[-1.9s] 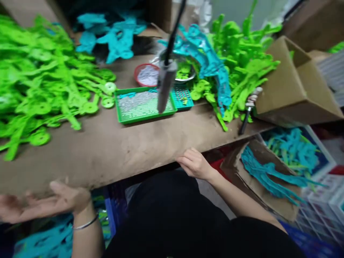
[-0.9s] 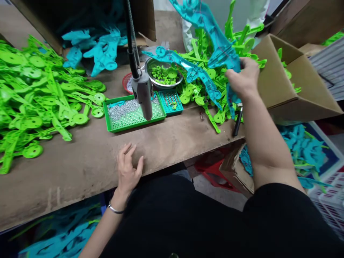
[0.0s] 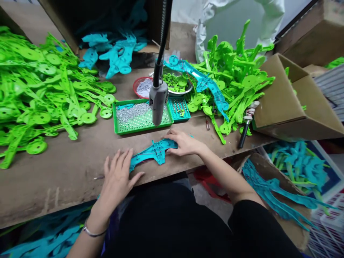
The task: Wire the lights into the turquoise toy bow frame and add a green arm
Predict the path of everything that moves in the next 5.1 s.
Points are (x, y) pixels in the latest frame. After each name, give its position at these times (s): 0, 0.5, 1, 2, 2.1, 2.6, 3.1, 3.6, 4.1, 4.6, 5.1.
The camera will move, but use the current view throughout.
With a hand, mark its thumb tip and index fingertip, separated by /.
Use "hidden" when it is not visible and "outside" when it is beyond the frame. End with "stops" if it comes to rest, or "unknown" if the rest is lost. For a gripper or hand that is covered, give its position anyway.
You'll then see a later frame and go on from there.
left hand: (142, 169)/(133, 150) (137, 162)/(135, 151) (137, 161)/(135, 149) (138, 165)/(137, 156) stops
right hand: (171, 145)/(163, 136) (176, 112)/(174, 112) (174, 110)/(173, 110) (176, 141)/(173, 143) (176, 142)/(173, 144) (179, 119)/(174, 119) (174, 109)/(172, 109) (175, 140)/(172, 139) stops

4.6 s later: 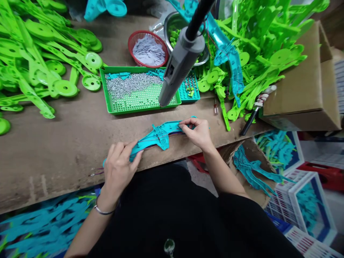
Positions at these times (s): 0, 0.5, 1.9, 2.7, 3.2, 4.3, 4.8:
turquoise toy bow frame: (161, 135) (161, 136) (153, 134) (155, 134) (155, 135) (149, 136) (149, 132)
thin wire harness with LED lights: (98, 173) (98, 173) (164, 136) (162, 146) (160, 150) (149, 160) (138, 153)
left hand: (140, 150)/(137, 141) (140, 150)/(138, 141) (134, 148)/(134, 137) (143, 154)/(147, 151) (143, 165)/(149, 165) (135, 168)/(143, 165) (131, 164)/(138, 160)
right hand: (182, 125)/(178, 124) (181, 125)/(177, 125) (195, 140)/(195, 138) (200, 140)/(197, 133) (195, 139)/(195, 132) (152, 144)/(148, 143) (113, 141)/(113, 145)

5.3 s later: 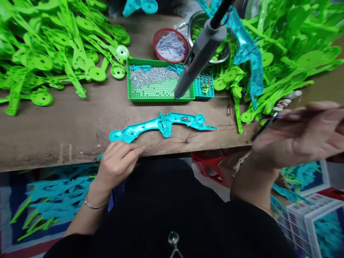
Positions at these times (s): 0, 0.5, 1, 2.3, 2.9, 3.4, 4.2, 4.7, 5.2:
thin wire harness with LED lights: (172, 140) (178, 135) (175, 130) (164, 139) (177, 126) (180, 123) (176, 126) (177, 125) (174, 126)
left hand: (137, 151)/(145, 151) (150, 149)/(159, 148) (161, 138)/(163, 134) (163, 141)/(162, 138) (170, 135)/(164, 112) (170, 136)/(160, 107) (158, 133)/(155, 132) (166, 126)/(164, 128) (166, 129)/(165, 132)
right hand: (331, 107)/(338, 110) (235, 150)/(240, 147) (189, 128)/(177, 120) (166, 142)/(160, 137) (180, 120)/(177, 122) (181, 118)/(180, 119) (178, 124)/(176, 125) (181, 124)/(178, 124) (176, 125)/(174, 125)

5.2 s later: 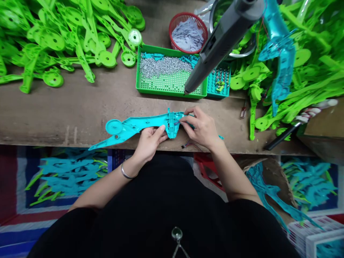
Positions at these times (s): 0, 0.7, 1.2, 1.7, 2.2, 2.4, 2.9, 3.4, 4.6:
thin wire harness with LED lights: (179, 123) (176, 125) (175, 124) (166, 127) (162, 128) (162, 128) (160, 127) (160, 129) (169, 125)
left hand: (170, 125)/(169, 128) (164, 124)/(164, 124) (163, 124)/(164, 123) (158, 127)/(159, 127) (150, 128)/(152, 130) (150, 129)/(152, 130) (145, 130)/(147, 131) (147, 130)/(149, 132) (163, 125)/(164, 125)
right hand: (182, 121)/(180, 121) (180, 123)/(178, 124) (179, 122)/(178, 124) (175, 129)/(170, 126) (176, 128)/(170, 126) (175, 125)/(170, 122) (179, 125)/(176, 116) (177, 128)/(172, 115) (187, 118)/(180, 118)

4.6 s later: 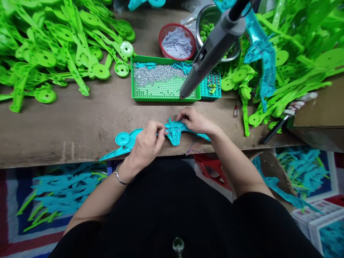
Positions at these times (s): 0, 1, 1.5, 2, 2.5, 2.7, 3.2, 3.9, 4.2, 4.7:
turquoise toy bow frame: (174, 131) (174, 127) (174, 126) (175, 127) (175, 127) (175, 127) (185, 128) (185, 130) (190, 128) (198, 127)
thin wire harness with LED lights: (169, 131) (155, 130) (154, 130) (156, 128) (155, 128) (154, 129) (157, 132) (148, 124) (143, 123) (175, 128)
left hand: (163, 131)/(164, 131) (131, 134)/(135, 127) (114, 131)/(113, 128) (110, 128)/(111, 124) (100, 129)/(102, 125) (95, 132)/(96, 127) (112, 130)/(110, 127) (123, 129)/(122, 124) (118, 127)/(116, 123) unknown
right hand: (184, 121)/(178, 122) (186, 115)/(180, 116) (206, 132)/(203, 135) (191, 145)/(190, 145) (188, 146)/(191, 147) (187, 131)/(187, 133) (197, 124)/(196, 127) (172, 129)/(173, 124) (148, 131)/(147, 124) (225, 133)/(221, 129)

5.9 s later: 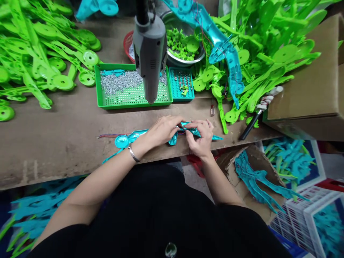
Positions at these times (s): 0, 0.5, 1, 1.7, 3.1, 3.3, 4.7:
turquoise toy bow frame: (173, 135) (173, 135) (173, 136) (168, 131) (159, 132) (160, 131) hidden
thin wire harness with LED lights: (142, 133) (144, 134) (143, 134) (152, 135) stops
left hand: (178, 128)/(186, 124) (181, 129)/(184, 130) (182, 129)/(186, 129) (112, 121)/(119, 120) (60, 132)/(64, 128) (55, 128)/(61, 123) outside
right hand: (185, 130)/(184, 129) (186, 127)/(188, 130) (186, 126)/(191, 130) (187, 124)/(188, 123) (141, 154)/(137, 151) (139, 153)/(135, 152) unknown

